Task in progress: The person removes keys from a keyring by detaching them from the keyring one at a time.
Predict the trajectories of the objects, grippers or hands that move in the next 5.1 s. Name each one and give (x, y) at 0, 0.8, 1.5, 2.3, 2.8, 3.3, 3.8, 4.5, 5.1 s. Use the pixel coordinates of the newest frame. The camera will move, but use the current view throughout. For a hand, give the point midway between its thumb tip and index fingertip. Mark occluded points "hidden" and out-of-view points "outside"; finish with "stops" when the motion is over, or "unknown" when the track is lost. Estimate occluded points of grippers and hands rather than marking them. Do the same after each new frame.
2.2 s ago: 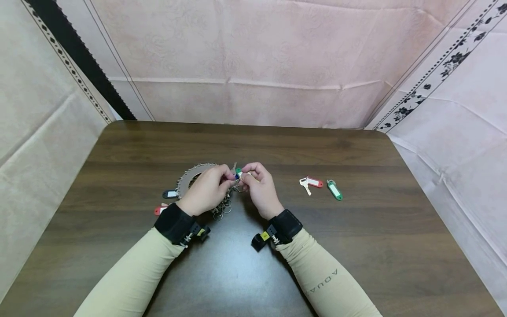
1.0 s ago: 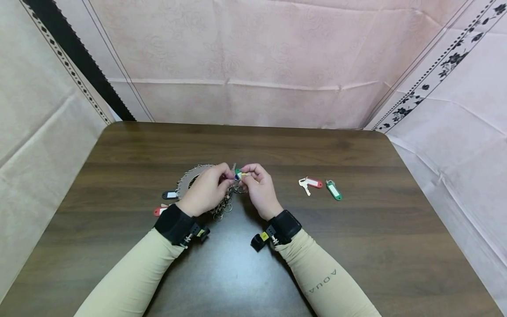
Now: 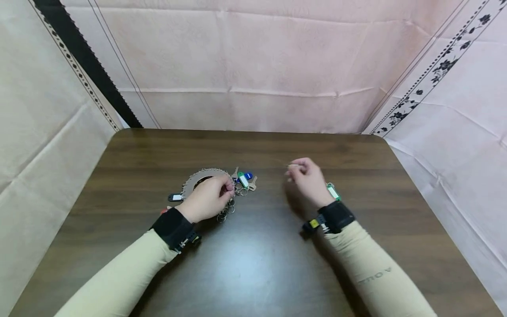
yellow key tag: (289, 167) (342, 184) (342, 186) stops
key with green tag: (243, 180) (243, 180) (243, 180) (243, 180) (244, 180) (249, 186) (250, 191) (251, 188) (251, 197)
left hand: (230, 193) (226, 198) (224, 200) (239, 194) (238, 194) (240, 196) (238, 191) (233, 186) (232, 185)
right hand: (289, 165) (343, 178) (328, 175) (250, 188) (250, 191) (253, 192) (250, 193) (241, 187) (241, 186)

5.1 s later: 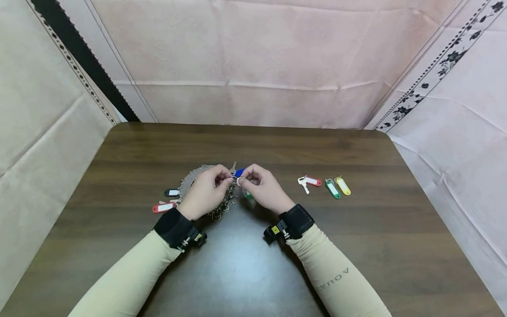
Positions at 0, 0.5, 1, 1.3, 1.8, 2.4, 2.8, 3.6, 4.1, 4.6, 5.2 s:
key with green tag: (248, 193) (251, 183) (248, 193) (247, 194) (247, 194) (247, 195) (247, 195) (247, 189) (247, 186) hidden hidden

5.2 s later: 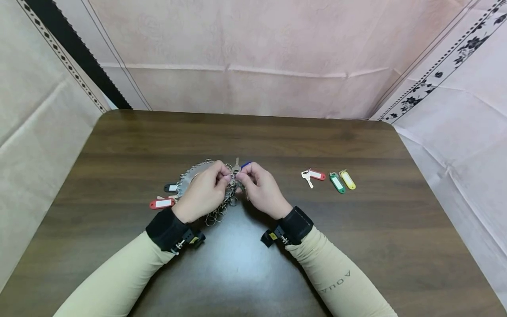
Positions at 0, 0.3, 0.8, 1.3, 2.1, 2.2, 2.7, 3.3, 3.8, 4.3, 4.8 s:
right hand: (237, 178) (239, 176) (239, 176) (241, 171) (242, 171) (242, 171) (244, 171) (242, 172) (243, 169) (243, 169) (240, 172)

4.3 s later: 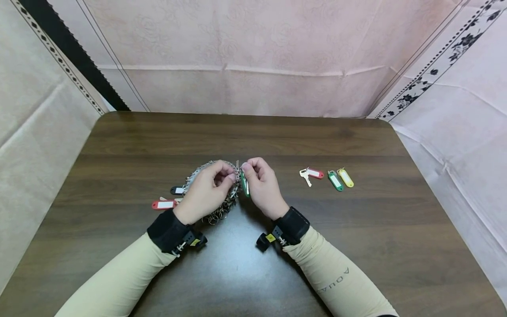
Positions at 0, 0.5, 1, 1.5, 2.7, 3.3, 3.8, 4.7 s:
key with green tag: (245, 185) (242, 186) hidden hidden hidden hidden hidden (246, 173)
left hand: (232, 177) (227, 170) (227, 170) (225, 169) (233, 180) (230, 177) (227, 174) (229, 180)

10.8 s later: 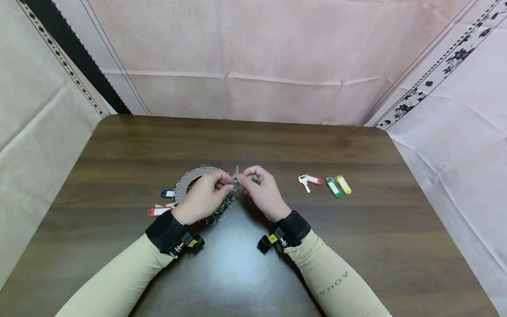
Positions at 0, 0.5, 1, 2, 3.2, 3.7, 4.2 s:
key with green tag: (253, 180) (244, 179) (249, 182) (318, 160) (322, 166) stops
right hand: (238, 177) (234, 180) (233, 181) (311, 158) (254, 173) (238, 175) (244, 181)

